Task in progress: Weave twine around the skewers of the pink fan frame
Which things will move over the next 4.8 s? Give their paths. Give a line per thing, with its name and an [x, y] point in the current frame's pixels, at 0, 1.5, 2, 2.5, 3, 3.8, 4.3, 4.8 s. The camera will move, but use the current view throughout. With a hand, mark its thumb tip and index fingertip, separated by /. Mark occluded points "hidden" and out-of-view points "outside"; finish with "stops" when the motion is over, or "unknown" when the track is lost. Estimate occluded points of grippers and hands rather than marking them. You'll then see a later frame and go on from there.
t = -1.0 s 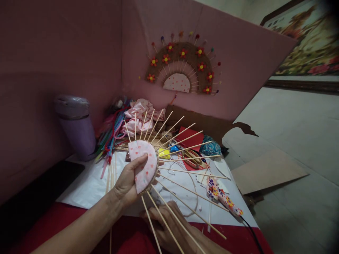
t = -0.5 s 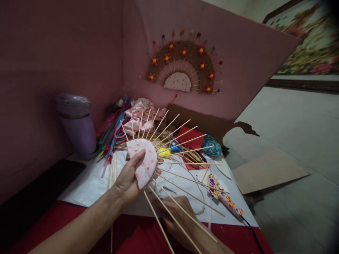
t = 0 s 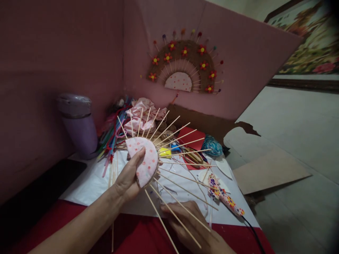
pink polka-dot fan frame with skewers: [146, 158] [143, 154] [159, 132] [157, 142] [158, 146] [156, 145] stops
jute twine strand: [195, 198] [187, 191] [161, 173] [193, 175] [191, 176] [188, 175] [184, 174] [181, 172]
left hand: [147, 152]/[152, 151] [143, 147]/[152, 149] [161, 125]/[165, 126] [158, 136]/[164, 138] [167, 148]/[168, 146] [163, 146]/[166, 146] stops
right hand: [176, 230]/[166, 217] [166, 226]/[160, 227] [160, 184]/[162, 170] [169, 172]/[163, 174] [169, 174]/[163, 164] [169, 175]/[164, 178] [168, 179]/[166, 187] [173, 178]/[170, 185]

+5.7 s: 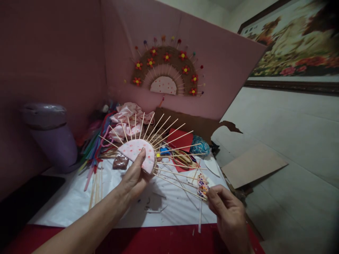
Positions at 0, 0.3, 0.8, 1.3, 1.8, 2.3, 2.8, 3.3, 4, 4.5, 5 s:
pink polka-dot fan frame with skewers: [140, 152] [139, 152] [144, 153] [140, 150] [139, 150] [138, 148] [141, 152] [145, 154] [149, 156] [147, 155] [143, 152]
jute twine strand: [183, 180] [160, 208] [165, 194] [152, 189] [148, 187] [149, 188] [155, 186] [167, 176] [176, 175] [178, 186] [181, 179]
left hand: [149, 152]/[149, 150] [147, 151]/[149, 150] [149, 149]/[159, 152] [146, 147]/[154, 152] [147, 148]/[154, 154] [146, 149]/[152, 155] [147, 149]/[153, 151] [152, 151]/[158, 154] [162, 160]/[166, 163] [161, 158]/[161, 159] [157, 154]/[157, 156]
right hand: [212, 192]/[213, 200] [164, 249]/outside [144, 248]/[144, 246] [161, 208]/[154, 208] [156, 186]/[152, 186] [147, 194]/[146, 197] [151, 196]/[154, 199] [163, 176]/[167, 184] [177, 171]/[177, 175] [177, 173]/[178, 175] [190, 194]/[190, 198]

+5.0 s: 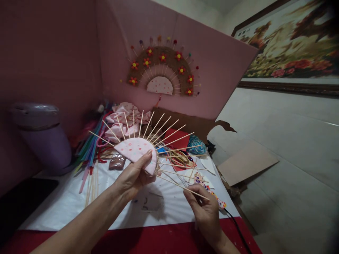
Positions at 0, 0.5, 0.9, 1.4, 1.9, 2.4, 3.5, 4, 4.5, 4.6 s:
pink polka-dot fan frame with skewers: [140, 152] [140, 151] [144, 153] [152, 159] [149, 156] [145, 153] [151, 155] [152, 157] [147, 154] [145, 152]
jute twine strand: [177, 179] [184, 181] [181, 174] [174, 163] [176, 162] [186, 174] [176, 168] [170, 165] stops
left hand: [154, 154]/[154, 156] [155, 155]/[155, 155] [155, 155]/[155, 155] [162, 161]/[168, 167] [159, 159]/[163, 164] [156, 156]/[158, 159] [158, 158]/[161, 161] [160, 161]/[164, 162] [158, 162]/[159, 159] [156, 160]/[156, 156]
right hand: [187, 192]/[187, 197] [210, 190]/[209, 187] [198, 180]/[198, 183] [176, 158]/[175, 160] [182, 160]/[181, 163] [210, 182]/[210, 181] [185, 169]/[182, 170] [166, 166]/[163, 169] [172, 166]/[171, 170] [175, 167]/[174, 171]

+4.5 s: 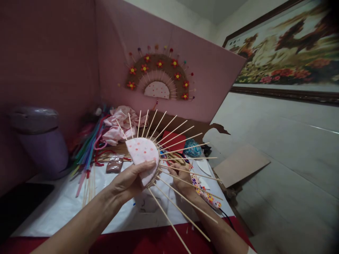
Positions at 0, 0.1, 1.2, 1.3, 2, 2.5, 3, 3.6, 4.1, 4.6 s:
jute twine strand: [166, 167] [167, 166] [178, 168] [178, 170] [182, 165] [171, 164] [166, 164] [166, 164] [172, 161] [180, 160]
left hand: [156, 164]/[157, 161] [154, 162]/[154, 158] [151, 161]/[151, 156] [150, 161]/[151, 157] [152, 163]/[151, 158] [153, 162]/[155, 161] [156, 168]/[160, 165] [154, 164]/[159, 163] [147, 158]/[148, 154] [147, 159]/[148, 154]
right hand: [170, 168]/[168, 172] [172, 169]/[171, 173] [196, 170]/[196, 172] [198, 177]/[198, 178] [207, 168]/[205, 168] [182, 167]/[180, 170] [165, 163]/[162, 167] [166, 163]/[164, 166] [187, 165]/[187, 167] [203, 166]/[206, 165]

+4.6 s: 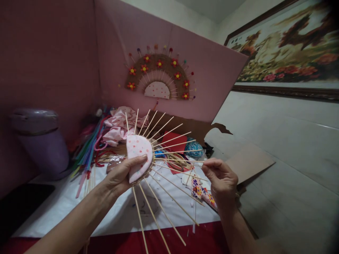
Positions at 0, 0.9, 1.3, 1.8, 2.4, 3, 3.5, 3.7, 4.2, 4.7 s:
pink polka-dot fan frame with skewers: [140, 155] [147, 160] [148, 161] [148, 162] [146, 160] [142, 158] [138, 156] [137, 155] [139, 156] [149, 163]
jute twine strand: [180, 161] [167, 164] [165, 162] [165, 165] [180, 157] [183, 156] [184, 158] [183, 161] [171, 158] [169, 160]
left hand: [147, 159]/[147, 154] [151, 164]/[154, 162] [152, 163]/[156, 163] [152, 163]/[155, 163] [153, 168]/[155, 164] [148, 166]/[150, 163] [144, 162]/[145, 158] [144, 162]/[144, 157] [146, 162]/[147, 158] [153, 165]/[157, 166]
right hand: [204, 167]/[207, 166] [168, 170]/[170, 175] [156, 169]/[159, 174] [155, 172]/[160, 176] [197, 151]/[197, 154] [210, 154]/[211, 155] [210, 156]/[210, 159] [214, 162]/[215, 164] [188, 158]/[188, 161] unknown

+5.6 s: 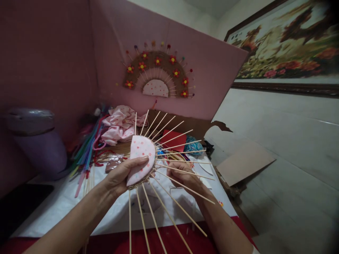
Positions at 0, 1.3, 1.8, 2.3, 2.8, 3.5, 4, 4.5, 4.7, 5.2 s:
pink polka-dot fan frame with skewers: [143, 157] [139, 156] [147, 162] [153, 171] [151, 169] [149, 168] [148, 168] [153, 169] [155, 169] [151, 157]
jute twine strand: [164, 163] [173, 156] [171, 159] [170, 162] [168, 163] [166, 164] [164, 164] [169, 167] [160, 198] [156, 188]
left hand: [147, 161]/[150, 159] [144, 159]/[146, 157] [152, 167]/[154, 166] [156, 178]/[162, 176] [156, 174]/[160, 172] [154, 172]/[158, 169] [153, 166]/[156, 165] [155, 168]/[155, 163] [156, 171]/[156, 165] [155, 160]/[154, 155]
right hand: [170, 167]/[168, 177] [192, 154]/[192, 158] unknown

